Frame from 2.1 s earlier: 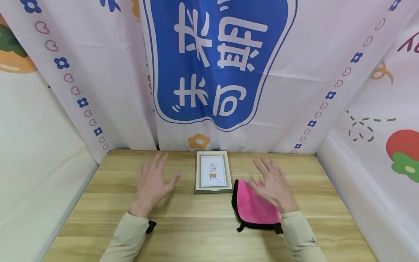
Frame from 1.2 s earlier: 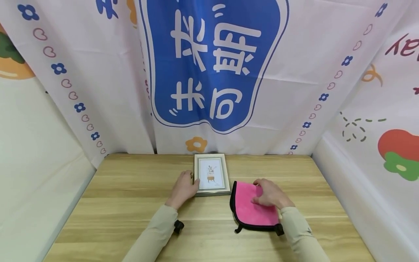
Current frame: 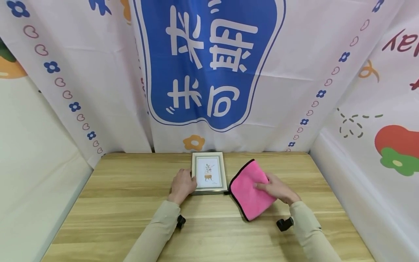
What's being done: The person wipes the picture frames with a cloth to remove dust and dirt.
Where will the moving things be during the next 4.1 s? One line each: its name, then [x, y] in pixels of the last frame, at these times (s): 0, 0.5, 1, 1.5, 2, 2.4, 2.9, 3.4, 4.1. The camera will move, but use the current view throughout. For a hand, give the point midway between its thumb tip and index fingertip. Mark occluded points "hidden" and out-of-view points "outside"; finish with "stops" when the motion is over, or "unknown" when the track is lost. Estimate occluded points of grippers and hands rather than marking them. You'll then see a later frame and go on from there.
pink cloth with black trim: [251, 190] [253, 165] [249, 152] [230, 153] [229, 159] [230, 160] [229, 162] [230, 168] [231, 175]
right hand: [249, 182] [251, 160] [244, 154] [227, 157] [224, 159] [223, 161] [222, 163] [224, 168] [224, 176]

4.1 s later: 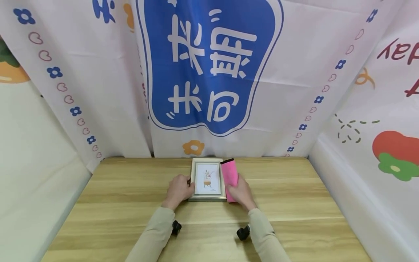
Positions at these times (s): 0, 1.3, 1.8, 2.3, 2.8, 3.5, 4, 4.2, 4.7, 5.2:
pink cloth with black trim: [230, 180] [232, 191] [235, 194] [241, 177] [239, 165] [230, 163] [228, 164] [228, 165] [228, 169] [229, 173]
right hand: [224, 180] [226, 191] [229, 192] [235, 177] [232, 167] [223, 166] [221, 164] [222, 165] [222, 168] [223, 170]

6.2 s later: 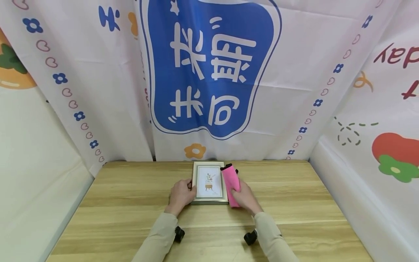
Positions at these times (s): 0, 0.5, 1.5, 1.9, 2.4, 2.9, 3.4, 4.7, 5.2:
pink cloth with black trim: [232, 186] [233, 197] [242, 189] [240, 170] [225, 163] [225, 167] [225, 171] [228, 184] [229, 189]
right hand: [226, 184] [226, 195] [237, 186] [236, 170] [222, 167] [216, 174] [216, 177] [218, 190] [221, 196]

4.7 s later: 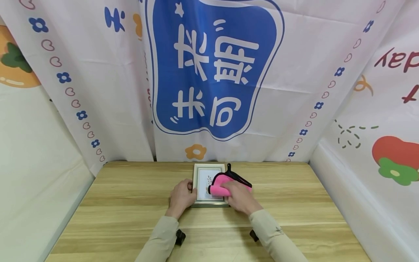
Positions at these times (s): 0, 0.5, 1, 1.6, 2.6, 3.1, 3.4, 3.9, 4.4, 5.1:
pink cloth with black trim: [228, 185] [230, 190] [231, 195] [232, 197] [233, 162] [224, 166] [225, 170] [225, 175] [227, 183] [228, 191]
right hand: [219, 191] [222, 197] [223, 200] [225, 201] [227, 167] [216, 173] [215, 176] [216, 181] [218, 190] [220, 196]

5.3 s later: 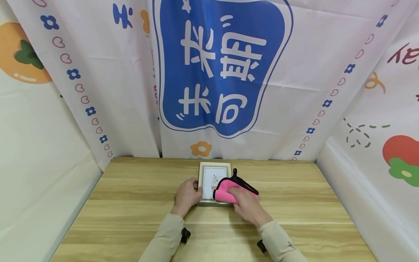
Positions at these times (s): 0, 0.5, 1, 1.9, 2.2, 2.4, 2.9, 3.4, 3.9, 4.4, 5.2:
pink cloth with black trim: [234, 191] [235, 195] [240, 183] [211, 160] [206, 162] [206, 162] [208, 162] [214, 161] [221, 160] [227, 160] [233, 159]
right hand: [225, 196] [227, 200] [232, 180] [200, 160] [195, 162] [195, 162] [196, 162] [199, 162] [208, 161] [217, 161] [229, 162]

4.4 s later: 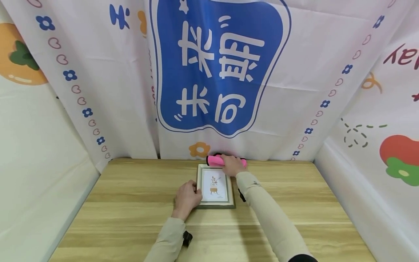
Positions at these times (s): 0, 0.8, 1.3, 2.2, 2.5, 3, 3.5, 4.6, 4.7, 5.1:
pink cloth with black trim: [226, 161] [231, 159] [234, 155] [204, 155] [205, 161] [209, 161] [217, 161] [232, 161] [234, 161] [237, 157]
right hand: [216, 161] [228, 162] [231, 154] [200, 158] [196, 163] [198, 163] [208, 162] [225, 164] [228, 164] [233, 161]

